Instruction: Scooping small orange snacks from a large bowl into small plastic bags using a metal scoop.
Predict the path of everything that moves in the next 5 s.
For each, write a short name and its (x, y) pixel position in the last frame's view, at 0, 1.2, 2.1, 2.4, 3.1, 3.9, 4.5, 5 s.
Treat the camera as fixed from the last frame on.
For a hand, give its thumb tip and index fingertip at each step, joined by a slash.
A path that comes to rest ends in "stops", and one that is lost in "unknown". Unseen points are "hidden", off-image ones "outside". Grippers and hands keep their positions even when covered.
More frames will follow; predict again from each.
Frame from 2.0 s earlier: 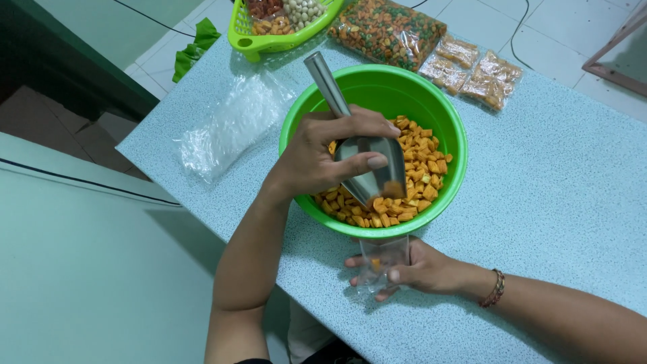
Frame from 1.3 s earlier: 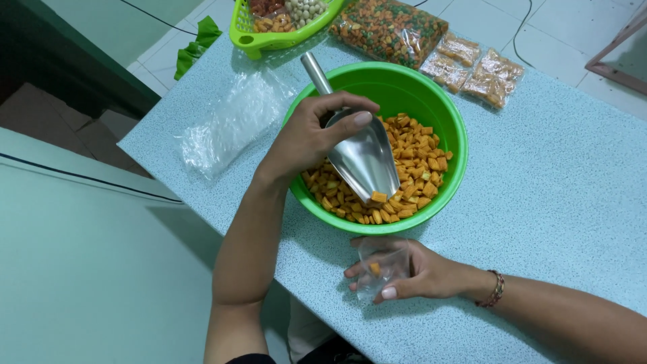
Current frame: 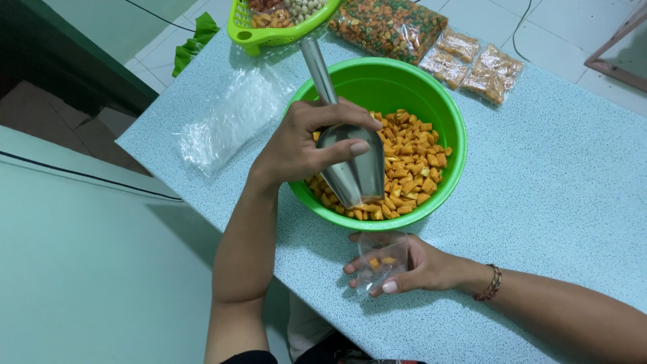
metal scoop: (347, 144) (355, 152) (354, 147) (354, 148) (362, 149) (364, 157) (358, 155) (352, 138)
left hand: (364, 147)/(375, 128) (372, 133)/(383, 120) (370, 152)/(385, 125) (369, 154)/(384, 127) (381, 166)/(393, 130) (389, 183)/(401, 152) (384, 168)/(391, 144) (375, 141)/(384, 129)
right hand: (381, 290)/(347, 271) (383, 287)/(347, 254) (385, 288)/(350, 249) (384, 289)/(349, 251) (385, 287)/(349, 252) (388, 288)/(349, 243) (387, 289)/(350, 254) (388, 289)/(349, 256)

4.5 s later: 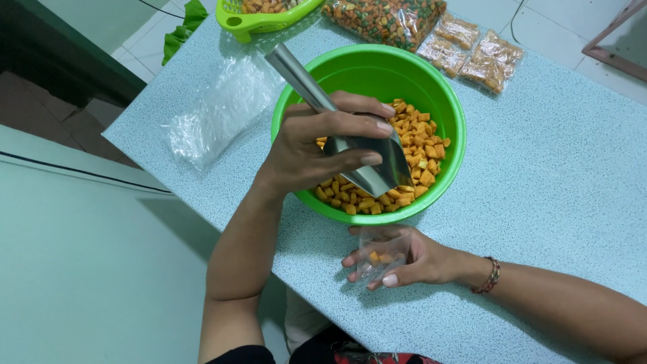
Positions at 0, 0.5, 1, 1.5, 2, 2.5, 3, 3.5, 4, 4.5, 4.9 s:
metal scoop: (356, 147) (349, 128) (361, 148) (353, 142) (355, 147) (387, 116) (360, 131) (362, 134) (366, 172) (350, 137) (358, 142)
left hand: (382, 160)/(391, 134) (373, 132)/(383, 119) (382, 156)/(393, 145) (377, 145)/(386, 126) (371, 155)/(379, 129) (384, 142)/(406, 97) (378, 126)/(388, 99) (370, 122)/(382, 97) (391, 173)/(404, 150) (373, 127)/(382, 110) (382, 145)/(391, 125)
right hand: (386, 284)/(348, 248) (387, 283)/(346, 250) (386, 284)/(346, 245) (385, 276)/(348, 233) (383, 280)/(347, 232) (382, 280)/(350, 261) (380, 276)/(348, 258) (377, 271)/(345, 240) (400, 268)/(350, 235) (428, 225)/(347, 237) (380, 278)/(347, 243)

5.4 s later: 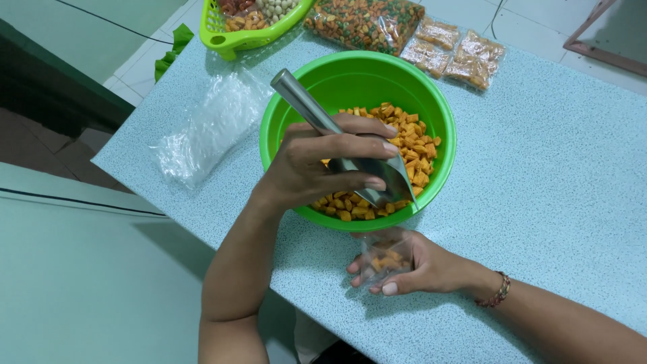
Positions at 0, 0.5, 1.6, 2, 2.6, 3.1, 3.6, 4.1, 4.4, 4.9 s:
metal scoop: (359, 162) (357, 168) (344, 141) (351, 142) (342, 146) (344, 147) (342, 147) (335, 147) (340, 160) (339, 146)
left hand: (385, 182)/(389, 151) (375, 189)/(380, 156) (367, 139)/(377, 122) (369, 140)/(381, 119) (358, 122)/(365, 112) (360, 114)/(368, 102) (362, 123)/(372, 106) (358, 132)/(367, 117) (372, 157)/(382, 142) (365, 145)/(369, 122)
right hand: (382, 289)/(349, 239) (379, 286)/(350, 239) (379, 285)/(352, 257) (380, 284)/(353, 262) (382, 283)/(353, 260) (383, 284)/(356, 257) (383, 278)/(356, 253) (378, 284)/(350, 261) (384, 279)/(357, 249) (385, 283)/(357, 249)

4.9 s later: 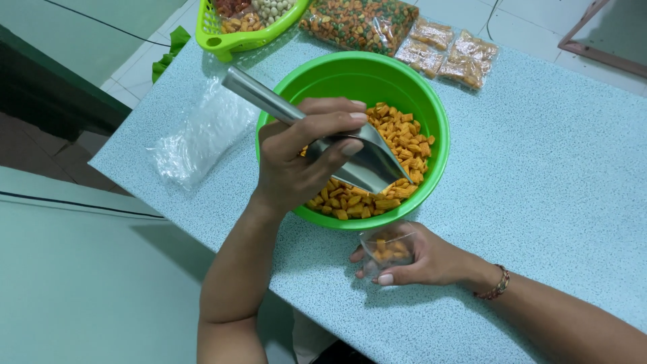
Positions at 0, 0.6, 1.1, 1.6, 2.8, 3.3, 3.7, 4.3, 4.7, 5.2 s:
metal scoop: (338, 147) (345, 161) (348, 156) (351, 161) (352, 160) (349, 161) (343, 168) (350, 161) (351, 165) (309, 96)
left hand: (363, 145)/(367, 122) (378, 160)/(384, 143) (376, 159)/(385, 133) (378, 174)/(387, 146) (375, 165)/(380, 139) (373, 167)/(377, 138) (363, 160)/(370, 142) (360, 171)/(382, 150) (350, 184)/(373, 151) (335, 100)/(309, 53)
right hand: (385, 282)/(356, 249) (385, 279)/(356, 246) (385, 277)/(356, 249) (386, 277)/(356, 251) (383, 273)/(358, 240) (381, 274)/(356, 238) (380, 273)/(357, 242) (381, 275)/(354, 242) (427, 234)/(357, 239) (403, 259)/(362, 247)

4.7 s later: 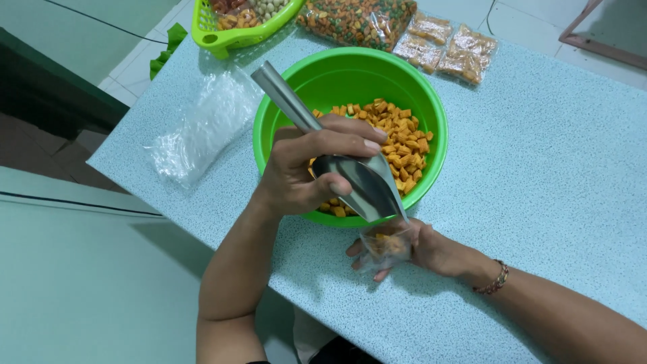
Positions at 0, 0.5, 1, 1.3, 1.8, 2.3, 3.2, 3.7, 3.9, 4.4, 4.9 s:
metal scoop: (346, 166) (304, 97) (322, 103) (316, 84) (326, 83) (346, 89) (365, 184) (390, 181) (392, 177) (399, 178) (323, 149)
left hand: (345, 186)/(369, 152) (330, 101)/(303, 53) (336, 125)/(354, 94) (317, 110)/(337, 75) (307, 87)/(350, 72) (338, 113)/(378, 84) (368, 181)/(409, 180) (380, 181)/(432, 181) (385, 177)/(437, 181) (381, 176)/(440, 185) (324, 162)/(374, 157)
right hand: (424, 233)/(354, 238) (400, 259)/(360, 247) (384, 275)/(354, 239) (385, 274)/(357, 243) (384, 275)/(356, 239) (384, 274)/(355, 242) (385, 276)/(357, 247) (384, 276)/(354, 243) (383, 279)/(355, 246) (385, 278)/(356, 244) (385, 273)/(359, 239)

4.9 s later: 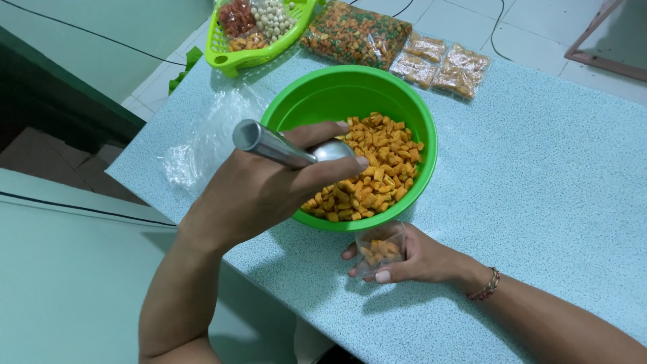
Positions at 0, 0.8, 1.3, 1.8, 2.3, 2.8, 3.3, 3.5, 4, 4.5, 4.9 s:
metal scoop: (311, 156) (331, 159) (324, 164) (328, 175) (336, 166) (334, 174) (328, 170) (334, 173) (336, 176) (326, 158) (323, 162)
left hand: (314, 168)/(356, 163) (348, 160)/(354, 150) (343, 170)/(343, 155) (350, 183)/(346, 168) (348, 180)/(353, 163) (351, 208)/(358, 178) (344, 198)/(347, 168) (355, 199)/(362, 176) (352, 188)/(354, 169) (344, 170)/(344, 151) (345, 164)/(345, 149)

